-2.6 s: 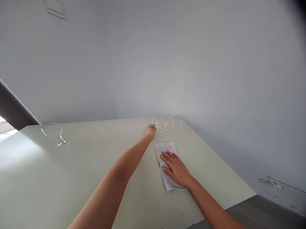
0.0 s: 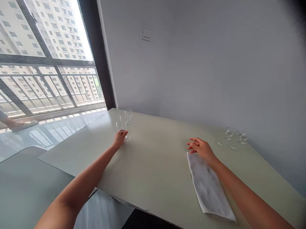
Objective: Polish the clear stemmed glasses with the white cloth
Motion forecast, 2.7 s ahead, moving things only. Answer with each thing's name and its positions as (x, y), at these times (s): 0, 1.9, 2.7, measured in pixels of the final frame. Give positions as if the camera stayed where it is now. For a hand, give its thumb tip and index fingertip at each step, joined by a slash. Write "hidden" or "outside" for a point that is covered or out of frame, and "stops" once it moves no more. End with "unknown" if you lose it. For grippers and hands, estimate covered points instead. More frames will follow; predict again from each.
clear stemmed glass: (227, 135) (118, 139) (113, 134)
left hand: (128, 131)/(126, 135) (124, 143)/(121, 142) (117, 141)/(117, 138)
right hand: (190, 143)/(190, 140) (201, 150)/(199, 146) unknown

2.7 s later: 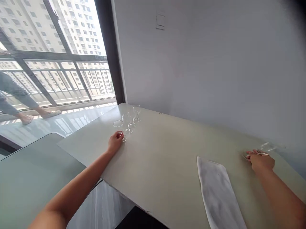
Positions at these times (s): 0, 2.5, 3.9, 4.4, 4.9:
white cloth: (219, 193) (295, 193) (193, 168) (191, 168) (214, 182)
clear stemmed glass: (137, 112) (137, 112) (137, 112) (146, 111) (183, 142)
left hand: (123, 136)/(123, 133) (140, 165)/(137, 158) (147, 115)/(143, 114) (151, 113)/(149, 113) (178, 146)/(179, 144)

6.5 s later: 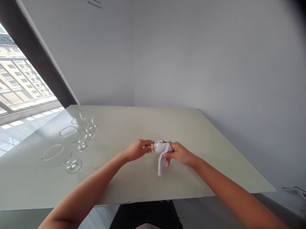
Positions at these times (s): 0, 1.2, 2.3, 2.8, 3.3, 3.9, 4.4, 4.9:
white cloth: (162, 154) (157, 154) (163, 150) (161, 133) (153, 128) (145, 133) (144, 144) (151, 133)
clear stemmed glass: (159, 146) (159, 147) (161, 147) (153, 136) (150, 131) (142, 128) (139, 133) (134, 131)
left hand: (153, 148)/(153, 149) (156, 151)/(154, 146) (157, 152)/(153, 156) (149, 147)/(149, 148) (148, 141)/(148, 134) (143, 136)/(141, 128) (147, 136)/(147, 132) (141, 132)/(139, 131)
right hand: (163, 153)/(161, 155) (163, 145)/(159, 150) (167, 156)/(161, 157) (162, 150)/(155, 142) (158, 123)/(156, 125) (147, 134)/(143, 131) (147, 134)/(142, 137) (155, 130)/(151, 131)

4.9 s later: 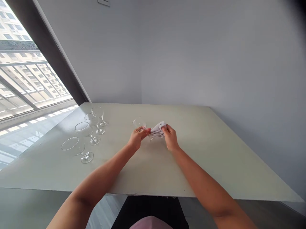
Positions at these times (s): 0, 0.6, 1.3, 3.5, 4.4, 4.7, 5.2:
white cloth: (158, 130) (155, 133) (146, 156) (144, 155) (156, 142) (154, 141) (160, 145)
clear stemmed glass: (141, 128) (139, 124) (144, 125) (211, 113) stops
clear stemmed glass: (99, 116) (99, 116) (99, 116) hidden (154, 127) (155, 133) (161, 135)
right hand: (162, 127)/(158, 128) (155, 133)/(153, 130) (156, 137)/(153, 134) (145, 165)/(144, 158) (159, 134)/(155, 134) (152, 145)/(150, 138) (161, 142)/(158, 142)

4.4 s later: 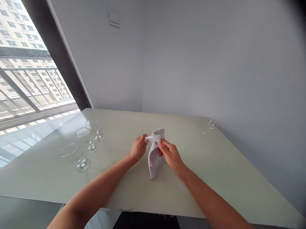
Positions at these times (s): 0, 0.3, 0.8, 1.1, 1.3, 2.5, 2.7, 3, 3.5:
white cloth: (155, 153) (153, 151) (160, 155) (166, 159) (168, 165) (192, 138) (164, 150) (167, 143) (162, 146)
clear stemmed glass: (154, 137) (154, 143) (160, 146) (166, 153) (173, 153) (166, 148) (167, 152) (168, 149) (163, 137)
left hand: (146, 140)/(148, 137) (147, 144)/(151, 141) (152, 147)/(156, 142) (156, 159)/(159, 158) (161, 151)/(167, 145) (156, 153)/(156, 161) (159, 158)/(156, 164) (158, 156)/(161, 157) (158, 145)/(156, 144)
right hand: (159, 144)/(155, 144) (151, 155)/(150, 148) (160, 152)/(157, 152) (166, 164)/(165, 164) (171, 154)/(169, 155) (189, 146)/(181, 143) (168, 163)/(162, 155) (170, 138)/(169, 146) (163, 143)/(160, 143)

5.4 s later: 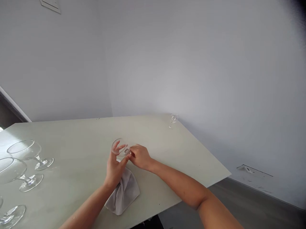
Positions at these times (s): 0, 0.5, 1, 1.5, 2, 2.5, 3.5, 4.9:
white cloth: (123, 192) (123, 192) (123, 192) (115, 185) (119, 182) (123, 154) (125, 157) (143, 163)
clear stemmed glass: (121, 149) (167, 121) stops
clear stemmed glass: (29, 154) (29, 154) (29, 154) (29, 154) (29, 157) (96, 135) (127, 150) (143, 152)
left hand: (129, 154)/(123, 144) (130, 157)/(129, 150) (125, 153)/(123, 148) (63, 152)/(42, 159) (51, 152)/(22, 160) (98, 141)/(97, 139) (120, 153)/(123, 149) (134, 156)/(137, 150)
right hand: (128, 152)/(129, 153) (164, 128)/(164, 129) (163, 126)/(164, 128) (119, 176)/(115, 169) (115, 167)/(119, 160) (133, 141)/(133, 146) (127, 159)/(123, 154) (146, 156)/(145, 158)

